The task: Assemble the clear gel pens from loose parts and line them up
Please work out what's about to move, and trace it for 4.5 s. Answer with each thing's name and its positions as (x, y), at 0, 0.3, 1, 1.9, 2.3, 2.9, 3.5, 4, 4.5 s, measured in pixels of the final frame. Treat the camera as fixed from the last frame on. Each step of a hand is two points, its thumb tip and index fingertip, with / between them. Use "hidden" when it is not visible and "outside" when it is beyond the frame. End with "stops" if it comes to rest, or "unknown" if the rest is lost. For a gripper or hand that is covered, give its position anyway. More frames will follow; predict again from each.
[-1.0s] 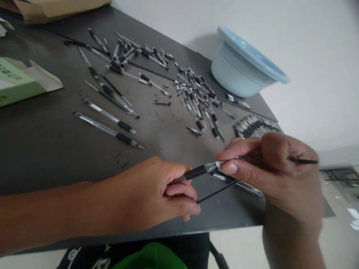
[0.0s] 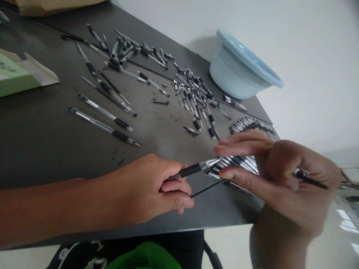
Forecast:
clear gel pen with black grip: (188, 171) (188, 174) (189, 176) hidden hidden (179, 171) (175, 176) (170, 178) (158, 149)
silver cone pen tip: (213, 162) (211, 167) (208, 173) (212, 172) (214, 172) (208, 166) (210, 170) (206, 171) (161, 133)
pen cap with black clip: (310, 180) (289, 177) (296, 195) (296, 187) (281, 186) (297, 166) (294, 176) (292, 176) hidden
black ink refill: (208, 188) (208, 189) (207, 193) hidden hidden (204, 186) (198, 189) (192, 192) (206, 151)
right hand: (221, 179)/(281, 198) (213, 178)/(273, 194) (213, 184)/(273, 203) (211, 196)/(274, 199) (214, 193)/(270, 194) (213, 173)/(276, 185) (210, 180)/(274, 193) (203, 183)/(275, 203) (265, 178)/(268, 178)

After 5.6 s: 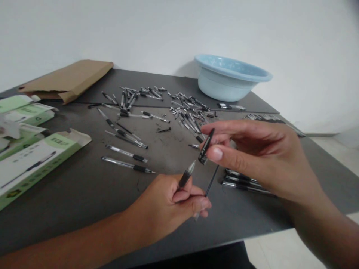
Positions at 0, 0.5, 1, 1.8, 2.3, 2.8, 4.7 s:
clear gel pen with black grip: (184, 179) (185, 181) (184, 186) (189, 193) (192, 194) (196, 186) (185, 180)
silver cone pen tip: (192, 166) (194, 168) (192, 175) hidden hidden hidden hidden
pen cap with black clip: (206, 146) (213, 142) (222, 152) (218, 173) (212, 180) (208, 176) (194, 168)
black ink refill: (211, 182) (213, 181) (211, 188) (213, 201) (216, 204) (223, 201) hidden
left hand: (210, 200)/(179, 201) (210, 201)/(180, 202) (209, 204)/(183, 213) (209, 217)/(198, 231) (209, 221)/(200, 233) (208, 216)/(204, 225) (212, 209)/(206, 213)
right hand: (207, 159)/(205, 132) (213, 157)/(213, 138) (221, 170)/(215, 147) (230, 183)/(228, 175) (227, 188)/(217, 177) (222, 183)/(208, 177) (195, 197)/(194, 184)

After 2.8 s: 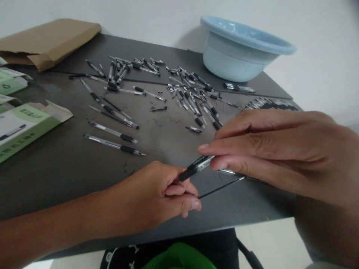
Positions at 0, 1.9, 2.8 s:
clear gel pen with black grip: (188, 173) (175, 165) (348, 44)
pen cap with black clip: (203, 162) (187, 152) hidden
black ink refill: (218, 189) hidden (214, 177)
left hand: (199, 204)/(194, 212) (205, 198)/(197, 201) (207, 196)/(193, 166)
right hand: (222, 173)/(202, 164) (184, 187)/(184, 171) outside/(354, 43)

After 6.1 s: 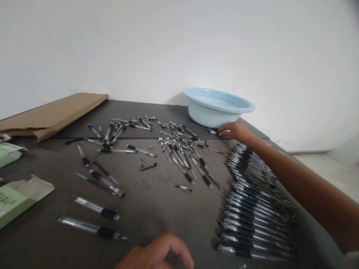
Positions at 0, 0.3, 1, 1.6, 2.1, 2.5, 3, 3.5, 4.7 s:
black ink refill: hidden (203, 242) (186, 227) (193, 226) (195, 228) (187, 221) (152, 193) (143, 194) (250, 203)
clear pen barrel with black grip: hidden hidden hidden hidden (184, 160) (187, 157) (172, 209) (157, 220) (163, 251)
right hand: (220, 134)/(218, 133) (227, 129)/(227, 127) (208, 187)/(202, 177) (181, 154)/(186, 154) (179, 156)/(187, 159) (181, 149)/(188, 155) (164, 220)/(174, 221) outside/(154, 247) (232, 202)/(231, 199)

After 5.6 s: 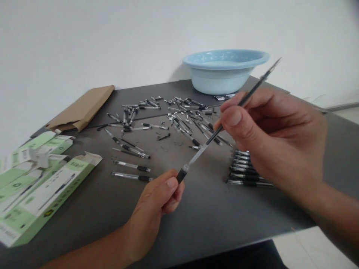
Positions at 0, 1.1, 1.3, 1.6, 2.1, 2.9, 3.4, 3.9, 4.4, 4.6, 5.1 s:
black ink refill: (236, 111) (192, 156) (193, 158) (201, 161) (193, 153) (183, 143) (180, 141) hidden hidden hidden (161, 143)
clear pen barrel with black grip: (181, 176) (183, 172) (184, 172) (188, 175) (183, 168) (173, 159) (171, 158) (169, 156) (171, 159) (169, 157) (160, 158)
pen cap with black clip: hidden hidden hidden hidden hidden hidden hidden hidden (172, 122) (174, 126) (176, 149)
left hand: (178, 176)/(177, 204) (173, 181)/(184, 195) (175, 181)/(187, 192) (180, 186)/(193, 189) (172, 178)/(190, 185) (162, 165)/(183, 178) (162, 164)/(179, 179) (160, 163)/(177, 173) (161, 168)/(179, 176) (160, 168)/(176, 176) (162, 166)/(166, 180)
right hand: (217, 117)/(223, 111) (213, 158)/(190, 133) (253, 76)/(231, 115) (222, 102)/(223, 105) (210, 123)/(209, 118) (169, 122)/(173, 120) (170, 129)/(171, 127) (173, 124)/(169, 123) (173, 124)/(166, 124) (175, 129)/(167, 130) (175, 153)/(174, 153)

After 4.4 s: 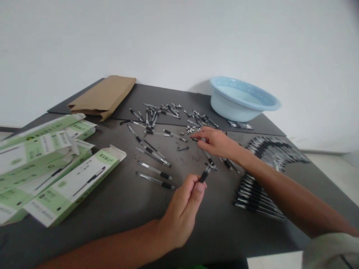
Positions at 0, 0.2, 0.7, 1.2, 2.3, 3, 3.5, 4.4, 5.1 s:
black ink refill: hidden hidden (195, 160) (193, 162) hidden hidden (215, 185) hidden hidden
clear pen barrel with black grip: (204, 176) (202, 175) (193, 173) (190, 177) (197, 182) (196, 185) (207, 196) stops
pen cap with black clip: (197, 139) (202, 145) (215, 173) (209, 187) (210, 184) (213, 187) (226, 210) (226, 210) hidden
silver cone pen tip: hidden hidden hidden hidden (182, 137) (216, 155) (223, 173) (225, 178) (212, 184)
left hand: (199, 184)/(206, 191) (198, 183)/(203, 191) (196, 181)/(196, 193) (205, 187)/(198, 194) (206, 190)/(202, 195) (210, 191)/(207, 193) (223, 212)/(217, 215) (224, 212)/(219, 215) (224, 209)/(218, 211)
right hand: (199, 142)/(191, 138) (203, 148)/(194, 146) (215, 176)/(210, 174) (210, 199)/(210, 192) (183, 135)/(183, 134) (217, 153)/(206, 154) (222, 180)/(219, 171) (225, 185)/(225, 175) (223, 208)/(212, 177)

